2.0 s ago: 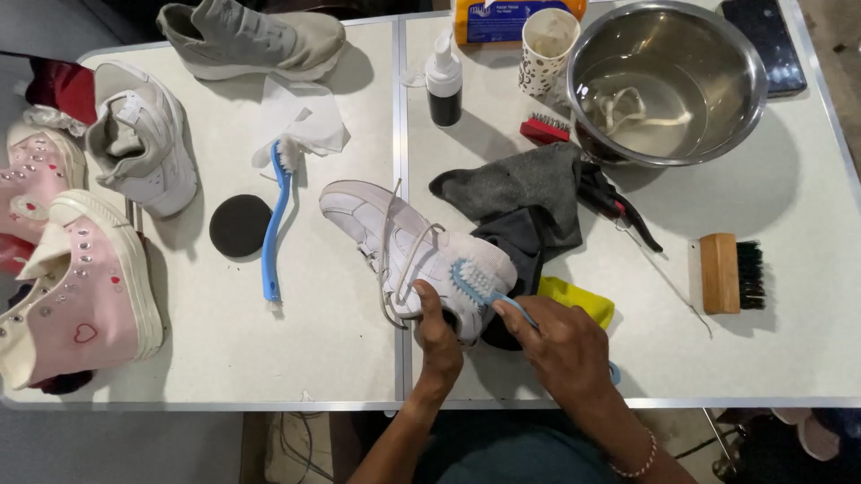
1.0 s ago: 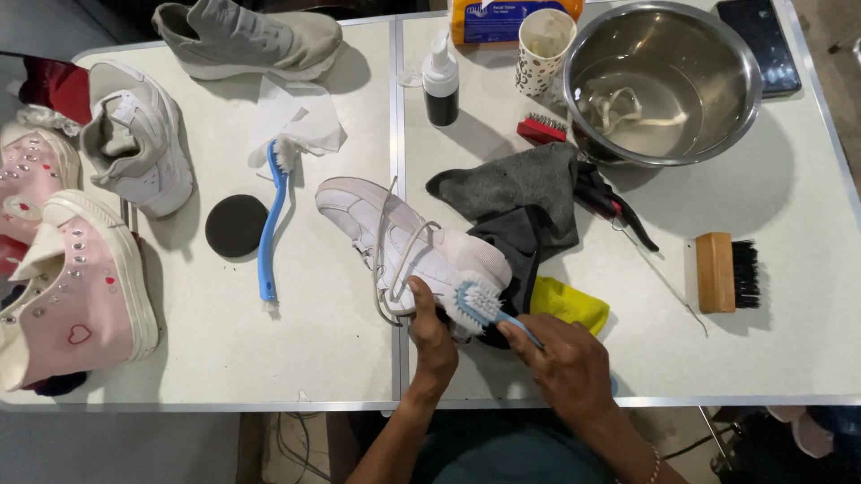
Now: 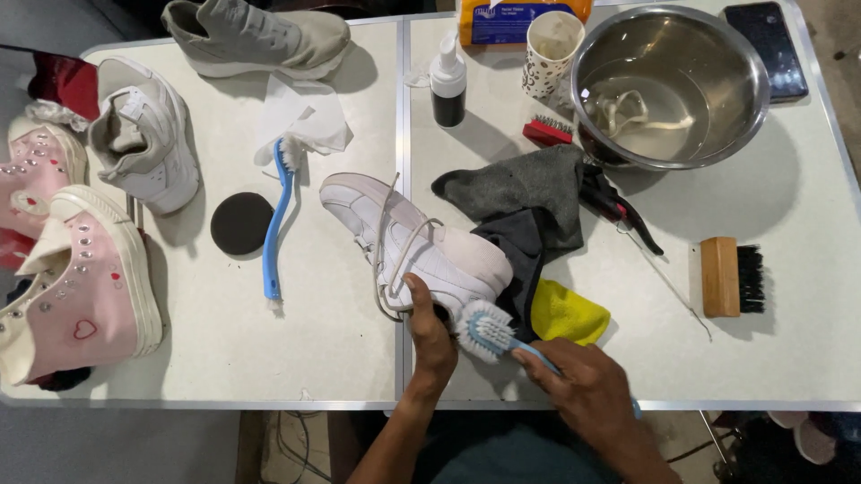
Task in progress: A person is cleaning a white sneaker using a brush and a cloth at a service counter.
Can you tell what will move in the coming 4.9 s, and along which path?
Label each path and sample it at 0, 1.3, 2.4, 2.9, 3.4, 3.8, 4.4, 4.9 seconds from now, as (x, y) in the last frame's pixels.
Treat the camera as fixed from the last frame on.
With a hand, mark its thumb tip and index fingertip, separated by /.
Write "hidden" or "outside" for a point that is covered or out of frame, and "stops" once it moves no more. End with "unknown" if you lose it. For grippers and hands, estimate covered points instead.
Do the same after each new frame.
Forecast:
white sneaker with pale pink sole: (413, 250) (407, 251) (401, 241) (395, 237) (395, 240) (403, 242) (397, 239) (405, 243)
light blue scrub brush: (535, 356) (618, 310) stops
black and yellow cloth: (534, 280) (547, 281) (480, 279) (466, 268) (465, 260) (484, 286) (477, 267) (525, 314)
left hand: (411, 278)/(451, 256) (397, 279)/(414, 252) (410, 276)/(472, 252) (407, 291)/(456, 287) (410, 292)/(464, 294) (397, 270)/(467, 255) (400, 274)/(466, 257) (378, 263)/(407, 229)
right hand: (523, 362)/(526, 347) (578, 304)/(587, 313) (479, 316)/(490, 305) (452, 299)/(471, 292) (443, 280)/(461, 268) (475, 326)/(496, 318) (474, 292)/(495, 291) (526, 318)/(543, 329)

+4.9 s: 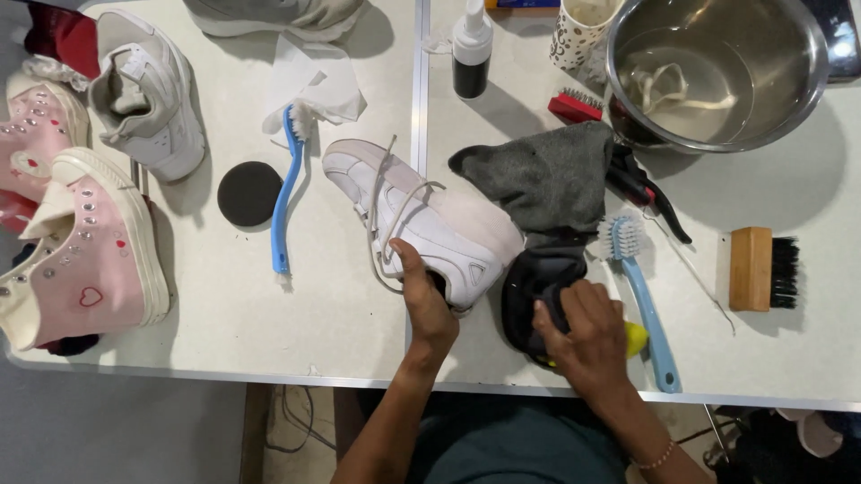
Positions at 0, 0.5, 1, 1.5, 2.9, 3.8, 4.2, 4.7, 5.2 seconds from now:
white sneaker with pale pink sole: (420, 222) (422, 228) (421, 224) (421, 224) (424, 235) stops
light blue scrub brush: (643, 298) (655, 287) (664, 265) (591, 313) (516, 258) (503, 265) (507, 267) (509, 272) (515, 280)
black and yellow cloth: (552, 304) (579, 329) stops
left hand: (392, 242)/(422, 206) (436, 256)/(429, 226) (453, 257)/(447, 227) (452, 251)/(448, 222) (451, 243)/(451, 220) (387, 250)/(386, 232) (413, 265)/(399, 248) (385, 279)/(361, 261) (430, 270)/(430, 241)
right hand: (542, 304)/(559, 316) (643, 316)/(673, 286) (655, 288)/(666, 271) (588, 324)/(593, 299) (485, 259)/(507, 254) (491, 271)/(502, 250) (492, 271)/(501, 247) (492, 275)/(502, 248) (501, 289)/(511, 260)

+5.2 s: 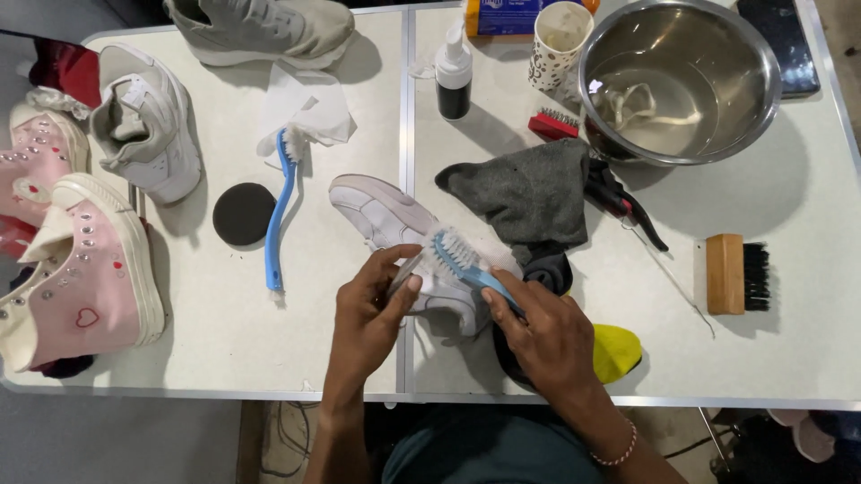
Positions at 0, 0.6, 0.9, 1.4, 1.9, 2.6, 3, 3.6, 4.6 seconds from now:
white sneaker with pale pink sole: (416, 250) (416, 250) (416, 250) (418, 250) (421, 246) (420, 240) (435, 250) (438, 261) (437, 266)
light blue scrub brush: (498, 288) (501, 287) (498, 288) (508, 283) (510, 281) (509, 286) (511, 301) (511, 269) (523, 234)
left hand: (416, 281)/(416, 253) (339, 294)/(330, 263) (303, 331)/(289, 302) (431, 312)/(450, 317) (410, 291)/(438, 247) (396, 270)/(428, 244) (379, 265)/(414, 255) (369, 284)/(406, 277) (377, 287)/(416, 262)
right hand: (486, 297)/(494, 269) (490, 302)/(498, 266) (489, 300)/(496, 267) (503, 295)/(504, 265) (503, 289)/(504, 258) (498, 291)/(495, 266) (502, 311)/(489, 281) (475, 278)/(506, 269) (484, 238)/(516, 237)

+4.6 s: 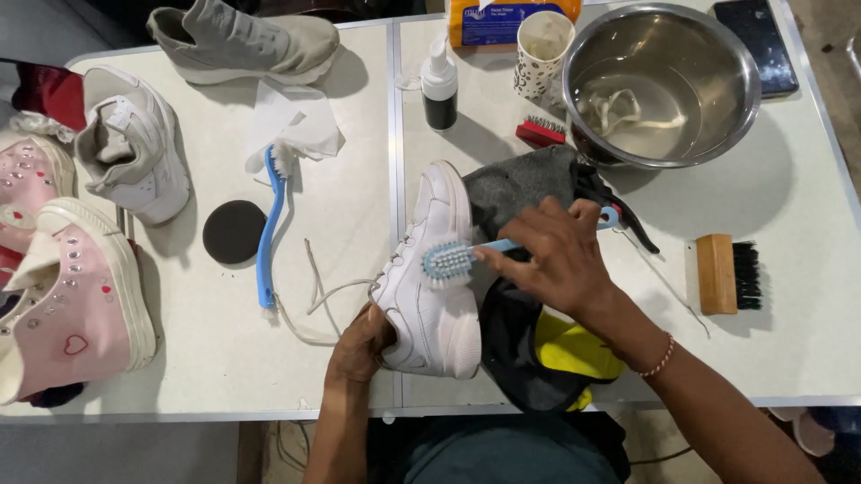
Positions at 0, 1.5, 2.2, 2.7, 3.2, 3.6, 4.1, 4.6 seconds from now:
white sneaker with pale pink sole: (430, 277) (434, 280) (436, 280) (436, 280) (447, 277) (457, 280) stops
light blue scrub brush: (514, 243) (506, 246) (510, 254) (515, 242) (509, 256) (526, 255) (530, 248) (531, 249)
left hand: (370, 301)/(409, 274) (374, 318)/(393, 288) (402, 329)/(403, 294) (400, 332)/(404, 293) (447, 334)/(451, 275) (468, 341)/(465, 276) (462, 342)/(465, 294) (457, 342)/(460, 289)
right hand: (476, 249)/(507, 247) (469, 257)/(502, 252) (466, 262)/(499, 252) (470, 238)/(508, 239) (472, 268)/(499, 263) (491, 266)/(518, 270) (497, 255)/(517, 252) (499, 255)/(520, 253)

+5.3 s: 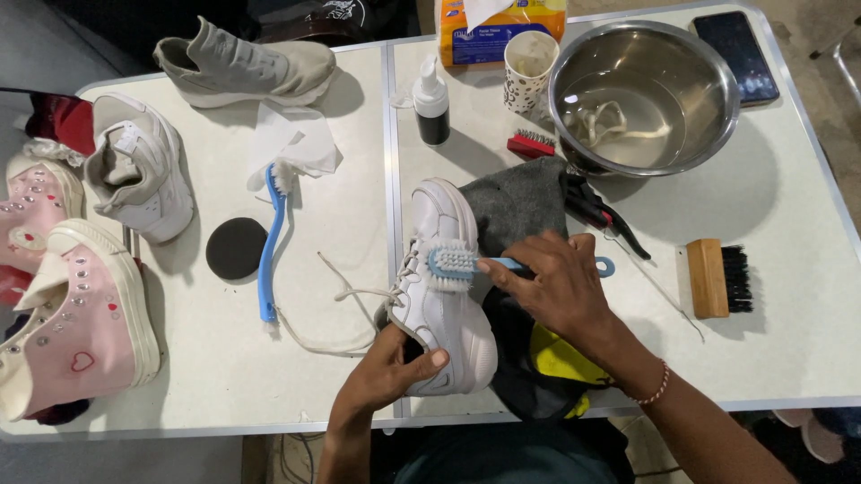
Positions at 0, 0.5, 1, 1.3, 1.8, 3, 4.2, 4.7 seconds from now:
white sneaker with pale pink sole: (441, 292) (442, 292) (437, 292) (435, 294) (429, 292) (425, 292) (422, 294) (419, 298)
light blue scrub brush: (515, 266) (528, 249) (509, 281) (520, 265) (510, 297) (527, 265) (521, 285) (520, 286)
left hand: (449, 348)/(448, 296) (448, 348)/(447, 293) (438, 349)/(437, 292) (436, 351)/(427, 289) (429, 348)/(428, 292) (424, 346)/(414, 293) (422, 349)/(416, 288) (414, 347)/(403, 303)
right hand: (486, 271)/(506, 274) (497, 253)/(516, 255) (480, 291)/(499, 293) (490, 269)/(509, 270) (484, 314)/(492, 303) (495, 278)/(516, 269) (492, 297)/(508, 290) (513, 292)/(485, 286)

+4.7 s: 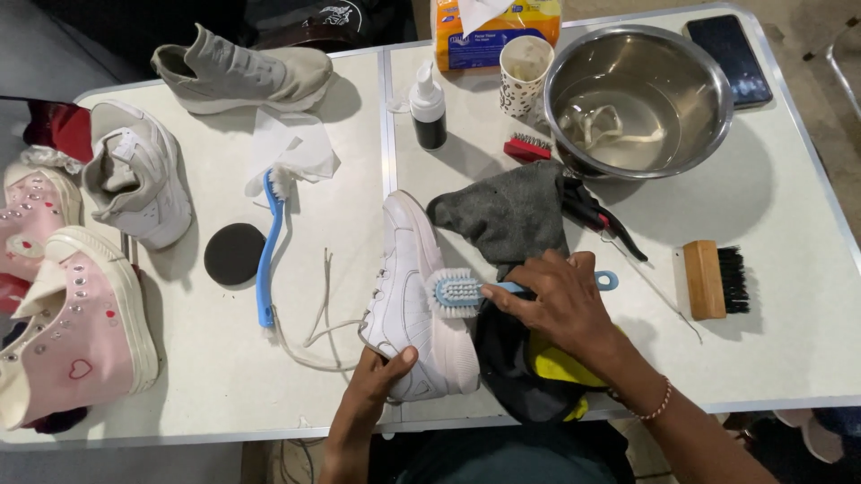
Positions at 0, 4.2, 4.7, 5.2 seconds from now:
light blue scrub brush: (518, 288) (509, 302) stops
right hand: (511, 294)/(483, 288) (480, 302)/(505, 322) (483, 299)/(504, 316) (494, 307)/(507, 313)

